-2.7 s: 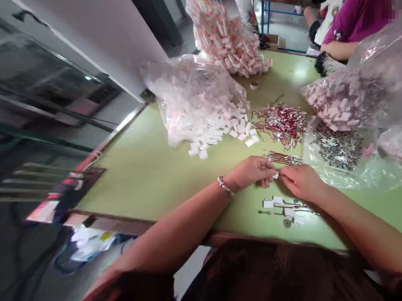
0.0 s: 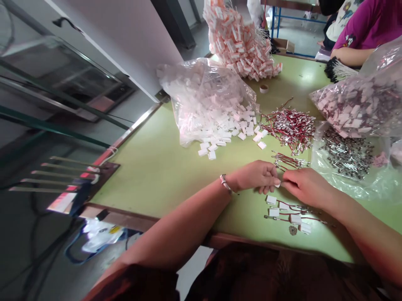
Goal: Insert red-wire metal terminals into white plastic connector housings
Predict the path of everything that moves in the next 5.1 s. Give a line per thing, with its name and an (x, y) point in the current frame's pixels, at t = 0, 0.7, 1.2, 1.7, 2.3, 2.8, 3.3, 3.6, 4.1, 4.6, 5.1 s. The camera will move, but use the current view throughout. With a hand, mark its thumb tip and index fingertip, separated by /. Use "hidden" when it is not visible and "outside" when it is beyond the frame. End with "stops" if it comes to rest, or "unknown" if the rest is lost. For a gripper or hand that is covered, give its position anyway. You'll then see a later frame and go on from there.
white connector housing: (278, 184) (264, 195) stops
white connector housing: (262, 145) (262, 152) (274, 164) (275, 165) (280, 170) (265, 189) stops
white connector housing: hidden hidden hidden hidden hidden (257, 140) (274, 161) (273, 162) (274, 165) (274, 162) (275, 171)
red wire with metal terminals: (283, 182) (283, 198) (283, 198) (283, 198) (283, 198) hidden hidden hidden hidden hidden hidden
red wire with metal terminals: hidden (281, 167) (281, 171) (282, 169) (284, 171) (283, 195) stops
red wire with metal terminals: hidden hidden hidden hidden hidden (281, 163) (283, 162) (283, 164) (282, 167) (283, 164) (280, 172)
left hand: (282, 184)/(276, 183) (263, 155)/(263, 150) (275, 162)/(276, 160) (275, 165)/(276, 162) (281, 170)/(279, 169) (259, 142)/(259, 140) (276, 161)/(283, 157) (275, 159)/(275, 158) (276, 162)/(273, 162) (275, 160)/(274, 160) (281, 172)/(275, 169)
right hand: (283, 182)/(287, 188) (289, 169)/(288, 171) (284, 171)/(284, 175) (286, 171)/(287, 179) (283, 174)/(282, 181) (286, 166)/(286, 169) (288, 166)/(285, 168) (288, 166)/(284, 169) (288, 168)/(284, 171) (289, 166)/(285, 167) (283, 174)/(282, 178)

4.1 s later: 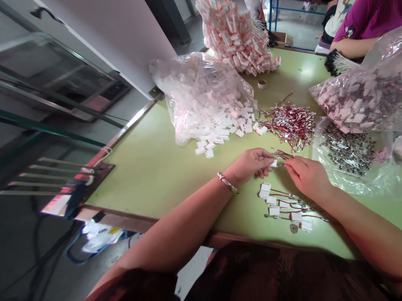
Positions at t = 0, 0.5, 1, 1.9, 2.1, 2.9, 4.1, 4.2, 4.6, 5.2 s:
white connector housing: (274, 163) (274, 160) (275, 169) (272, 173) (272, 173) (272, 173) (272, 173) (272, 173) hidden hidden
white connector housing: hidden hidden hidden hidden (239, 137) (268, 153) (275, 170) (272, 172) (271, 187) (271, 187)
red wire with metal terminals: (282, 165) (283, 161) (280, 170) (289, 179) (289, 179) (289, 179) hidden hidden hidden hidden
red wire with metal terminals: hidden hidden hidden (284, 157) (286, 154) (281, 159) (281, 173) (278, 176) (284, 198) (284, 198)
left hand: (276, 160)/(273, 160) (275, 158)/(273, 158) (281, 170)/(275, 167) (245, 137)/(241, 134) (242, 139)/(239, 131) (270, 157)/(274, 149) (261, 139)/(259, 130) (257, 130)/(261, 124) (260, 137)/(262, 136) (267, 136)/(264, 141)
right hand: (288, 165)/(284, 169) (289, 163)/(285, 165) (283, 172)/(282, 176) (289, 158)/(289, 161) (293, 153)/(292, 157) (286, 161)/(285, 170) (283, 173)/(283, 179) (280, 177)/(281, 181) (292, 157)/(290, 160) (290, 155)/(289, 159)

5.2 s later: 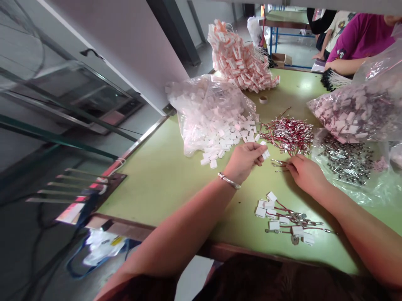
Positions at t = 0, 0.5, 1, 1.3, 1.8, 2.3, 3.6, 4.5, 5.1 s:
white connector housing: (263, 145) (273, 163) (274, 165) (276, 167) (279, 174) (271, 198) hidden hidden hidden
white connector housing: (266, 155) (266, 155) (266, 155) (266, 155) (266, 155) (261, 146) (269, 161) (276, 168) (268, 192)
red wire with metal terminals: (283, 166) (281, 169) (280, 171) (284, 172) (283, 176) (287, 204) hidden hidden hidden
red wire with metal terminals: hidden hidden hidden hidden hidden (283, 167) (282, 163) (283, 172) (276, 197)
left hand: (267, 147)/(265, 152) (272, 161)/(273, 159) (274, 163)/(274, 160) (277, 168)/(276, 164) (280, 170)/(278, 170) (264, 149)/(263, 147) (271, 159)/(273, 150) (278, 170)/(276, 165) (257, 146)/(257, 143)
right hand: (290, 164)/(289, 169) (284, 171)/(284, 176) (280, 175)/(285, 183) (282, 176)/(288, 180) (282, 180)/(286, 187) (290, 165)/(289, 168) (286, 166)/(285, 170) (282, 173)/(285, 180) (278, 193)/(279, 200)

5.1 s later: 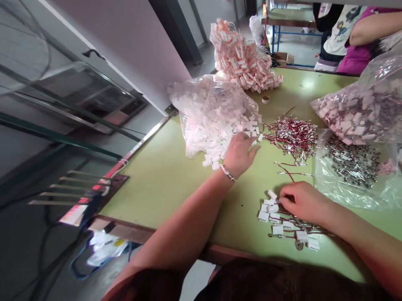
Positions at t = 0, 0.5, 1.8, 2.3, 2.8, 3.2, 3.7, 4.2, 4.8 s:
white connector housing: hidden (256, 150) (277, 166) (282, 172) (278, 185) stops
white connector housing: hidden hidden (243, 148) (243, 148) (247, 150) (250, 152) (277, 166) (278, 169) (282, 176)
red wire with metal terminals: hidden (284, 172) (293, 180) (290, 176) (285, 189) (289, 200) (289, 200) (289, 200) hidden
left hand: (260, 147)/(260, 144) (254, 152)/(258, 150) (278, 166)/(277, 163) (285, 174)/(280, 171) (267, 156)/(263, 152) (251, 151)/(255, 153) (277, 164)/(276, 163) (278, 168)/(278, 167) (283, 177)/(281, 174)
right hand: (282, 196)/(283, 203) (290, 172)/(290, 176) (288, 177)/(294, 184) (286, 176)/(294, 184) (285, 192)/(292, 201) (291, 174)/(291, 177) (290, 172)/(288, 177) (292, 175)/(291, 180) (291, 175)/(292, 182)

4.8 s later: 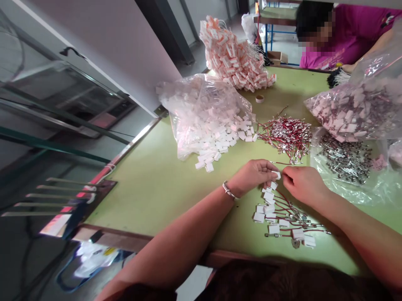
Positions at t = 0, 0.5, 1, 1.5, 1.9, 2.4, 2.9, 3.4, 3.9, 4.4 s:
white connector housing: (277, 176) (274, 179) (273, 185) stops
white connector housing: hidden hidden hidden (267, 161) (267, 162) (269, 161) (271, 164) (271, 166) (272, 168) (275, 176)
red wire with metal terminals: (282, 176) (280, 183) (285, 199) (285, 199) (285, 199) (285, 199) (285, 199) (285, 199) (285, 199) hidden
red wire with metal terminals: (285, 164) (285, 164) (278, 166) (278, 168) (278, 169) (294, 173) (290, 178) (288, 179) (287, 181) (281, 178)
left hand: (278, 176)/(276, 173) (273, 161)/(269, 156) (255, 140)/(260, 138) (268, 159)/(270, 158) (268, 160)/(270, 159) (268, 161)/(269, 158) (272, 165)/(272, 161) (272, 166)/(272, 163) (275, 169)/(274, 166) (277, 174)/(275, 173)
right hand: (286, 174)/(287, 181) (282, 183)/(284, 189) (286, 165)/(285, 168) (283, 170)/(283, 176) (282, 169)/(284, 179) (284, 166)/(287, 175) (282, 173)/(286, 180) (282, 174)/(287, 182) (282, 176)/(289, 184) (280, 178)/(285, 187)

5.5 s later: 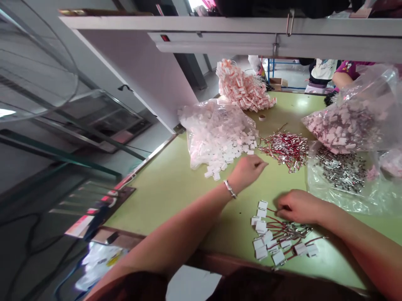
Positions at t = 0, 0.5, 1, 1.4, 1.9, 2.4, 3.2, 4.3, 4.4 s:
red wire with metal terminals: hidden hidden (273, 169) (274, 173) (277, 161) (272, 176) (283, 173) (276, 179) (276, 179)
left hand: (267, 162)/(264, 170) (272, 157)/(275, 134) (269, 168)/(273, 165) (271, 166)/(274, 166) (277, 162)/(277, 159) (273, 171)/(275, 164) (280, 173)/(280, 176) (256, 167)/(256, 169) (255, 164)/(258, 163)
right hand: (280, 213)/(286, 216) (277, 211)/(283, 214) (279, 211)/(284, 214) (307, 179)/(308, 185) (329, 170)/(333, 171) (329, 167)/(325, 163) (288, 175)/(284, 176) (301, 166)/(300, 170) (316, 157)/(314, 160)

